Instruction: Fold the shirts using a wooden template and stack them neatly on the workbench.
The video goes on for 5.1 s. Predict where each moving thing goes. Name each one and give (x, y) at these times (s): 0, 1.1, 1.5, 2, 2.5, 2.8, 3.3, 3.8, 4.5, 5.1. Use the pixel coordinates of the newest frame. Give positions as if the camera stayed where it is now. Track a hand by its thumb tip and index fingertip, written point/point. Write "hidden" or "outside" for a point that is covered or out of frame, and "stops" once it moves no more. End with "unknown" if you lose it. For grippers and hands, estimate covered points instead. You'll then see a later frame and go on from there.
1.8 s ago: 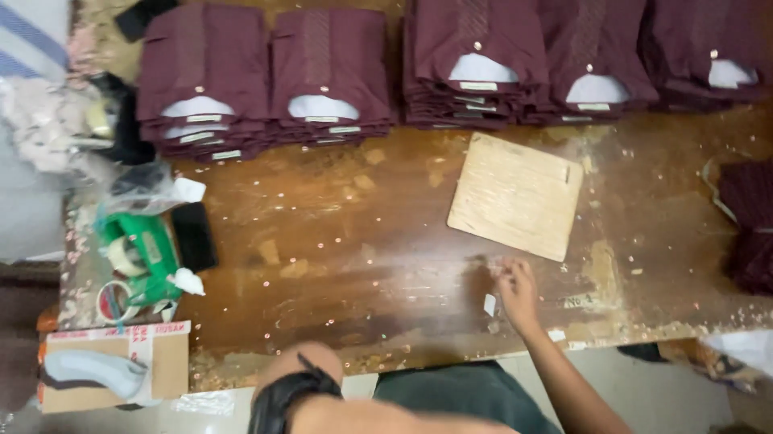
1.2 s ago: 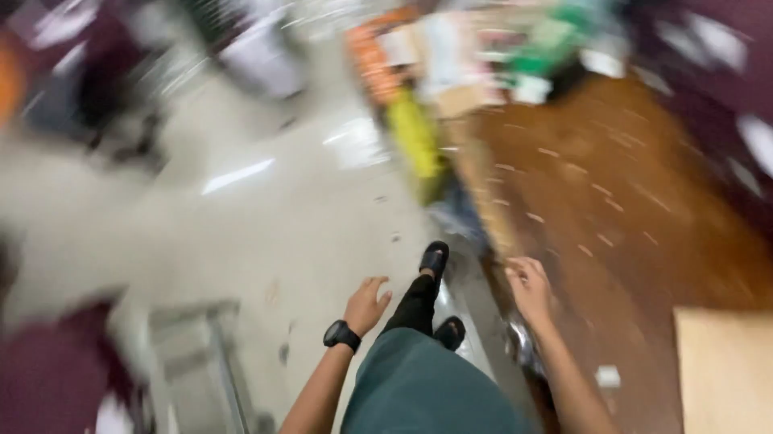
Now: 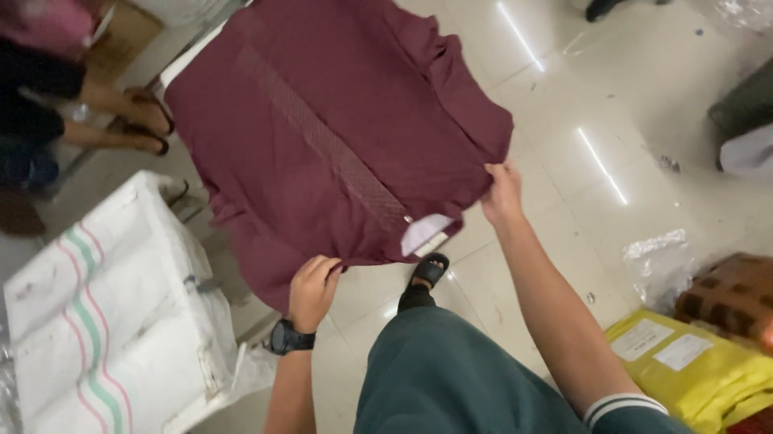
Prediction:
maroon shirt: (332, 139) outside outside outside outside stops
left hand: (340, 272)/(344, 264) outside outside outside outside outside outside outside outside outside
right hand: (486, 162)/(492, 160) outside outside outside outside outside outside outside outside outside

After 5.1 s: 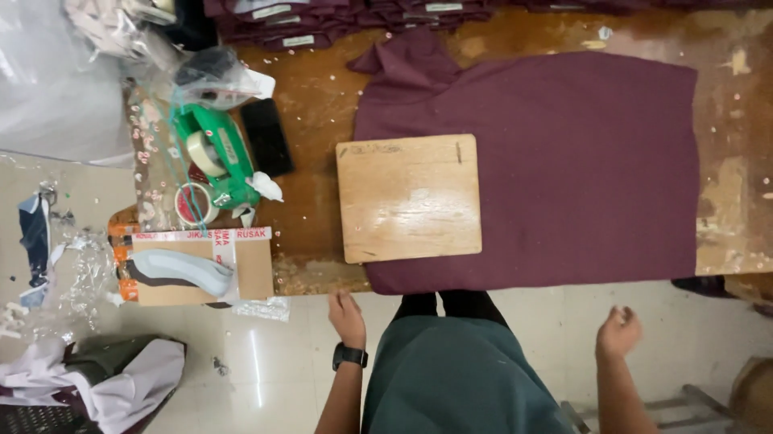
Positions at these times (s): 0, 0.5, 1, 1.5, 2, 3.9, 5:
maroon shirt: (525, 175) (522, 175) (558, 158) (539, 167) (527, 149) (524, 147) (538, 179)
left hand: (346, 290)/(352, 288) (409, 297)/(405, 289) (404, 221)/(377, 199) (427, 209)/(422, 188) (480, 166)/(469, 160) (539, 209)/(544, 194) (420, 186)/(382, 167)
right hand: (616, 304)/(622, 304) (620, 271)/(595, 257) (735, 234)/(731, 233) (595, 226)/(606, 205) (629, 177)/(652, 166) outside (652, 175)/(655, 156)

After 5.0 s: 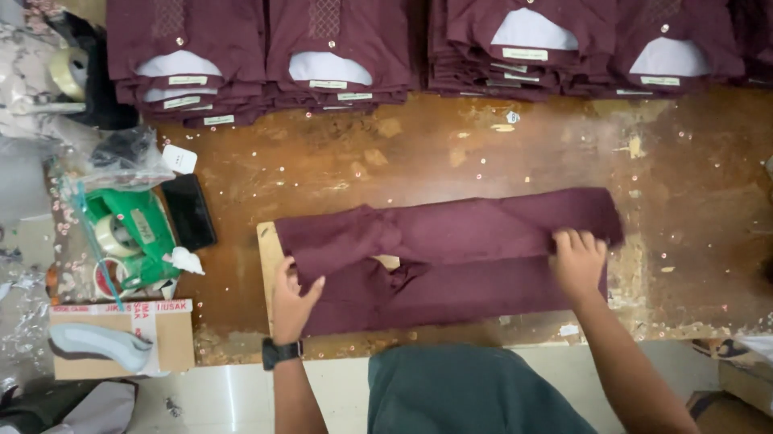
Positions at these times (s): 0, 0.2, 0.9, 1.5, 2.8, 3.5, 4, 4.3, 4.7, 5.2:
wooden folding board: (269, 259) (269, 259) (269, 259) (269, 259) (269, 259) (269, 259) (282, 276) (269, 273) (431, 307) (424, 290)
maroon shirt: (447, 263) (447, 271) (447, 280) (456, 274) (409, 290) (332, 297) (320, 296) (316, 300) (363, 298) (365, 273)
left hand: (323, 279)/(291, 256) (319, 276)/(293, 267) (408, 283)/(398, 259) (532, 314)/(519, 285) (535, 332)/(508, 304) (364, 311)/(377, 308) (301, 336)/(304, 339) (278, 339)/(283, 345) (384, 355)/(376, 345) (374, 335)/(367, 330)
right hand: (558, 255)/(557, 240) (569, 277)/(578, 252) (552, 273)/(558, 239) (601, 226)/(608, 204) (538, 257)/(508, 246) (337, 271)/(346, 263) (304, 234)/(304, 211) (296, 238)/(301, 214) (429, 247)/(411, 250) (423, 235)/(416, 221)

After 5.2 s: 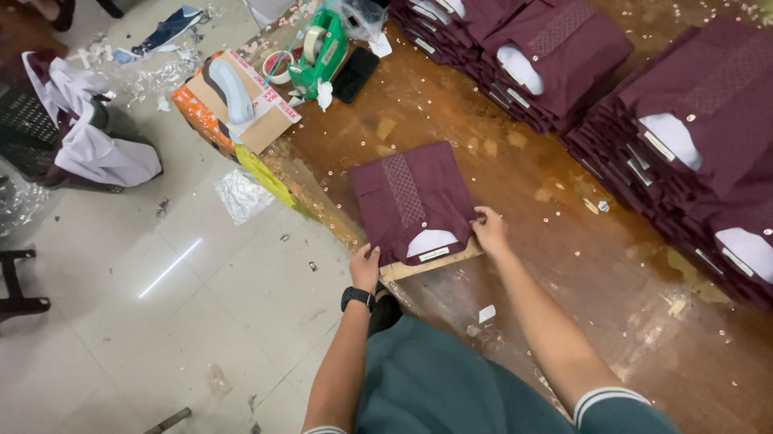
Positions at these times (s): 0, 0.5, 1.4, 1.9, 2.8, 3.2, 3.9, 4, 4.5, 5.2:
wooden folding board: (431, 262) (430, 262) (435, 261) (494, 285) (603, 248) stops
maroon shirt: (413, 203) (414, 202) (416, 204) (426, 193) (409, 192) (404, 135) outside outside outside outside
left hand: (375, 247)/(371, 244) (375, 243)/(368, 243) (377, 247)/(372, 247) (400, 249)/(394, 250) (357, 202)/(350, 197) (360, 96)/(371, 92) outside outside (378, 132)/(384, 117) (282, 360)/(273, 346)
right hand: (469, 222)/(473, 209) (474, 214)/(472, 215) (458, 266)/(454, 271) (519, 338)/(517, 336) (449, 200)/(465, 201) (426, 140)/(435, 141) (480, 4)/outside (482, 1)/outside (414, 138)/(419, 127) (326, 321)/(324, 310)

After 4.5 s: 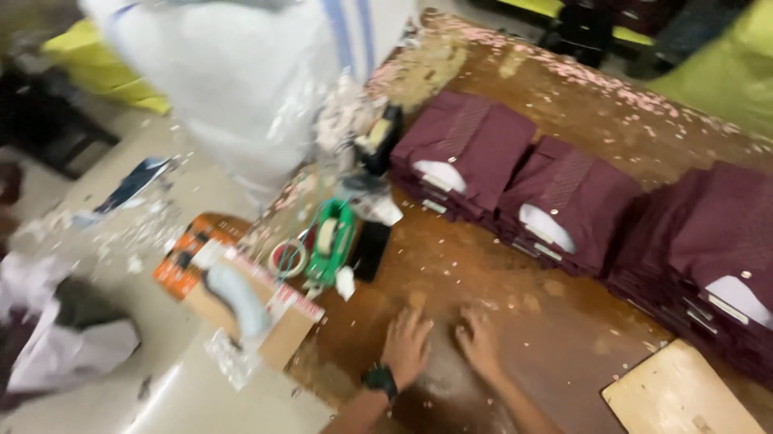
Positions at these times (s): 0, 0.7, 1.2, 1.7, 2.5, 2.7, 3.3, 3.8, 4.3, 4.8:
maroon shirt: hidden outside outside outside outside outside outside outside (560, 403) (572, 412)
left hand: (428, 341)/(430, 321) outside outside outside outside outside outside outside (383, 399)/(376, 375) (482, 320)/(484, 298)
right hand: (460, 327)/(461, 311) outside outside outside outside outside outside outside (493, 388)/(501, 368) outside/(641, 425)

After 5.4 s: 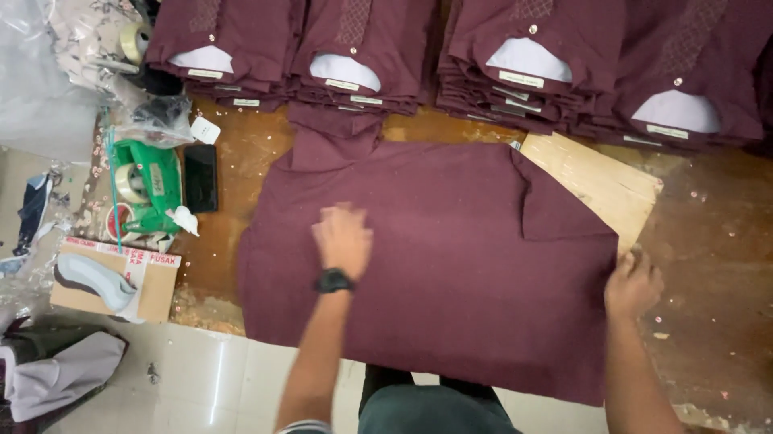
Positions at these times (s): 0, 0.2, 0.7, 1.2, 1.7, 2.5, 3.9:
wooden folding board: (600, 184) (600, 184) (599, 177) (447, 223) (274, 275) (268, 267) (268, 267)
left hand: (368, 229)/(359, 209) (461, 239)/(459, 214) (470, 240)/(468, 215) (318, 283)/(315, 267) (207, 309)/(219, 295) (254, 342)/(257, 332) (328, 322)/(335, 298)
right hand: (629, 255)/(642, 251) (608, 246)/(610, 250) (622, 238)/(634, 243) unknown

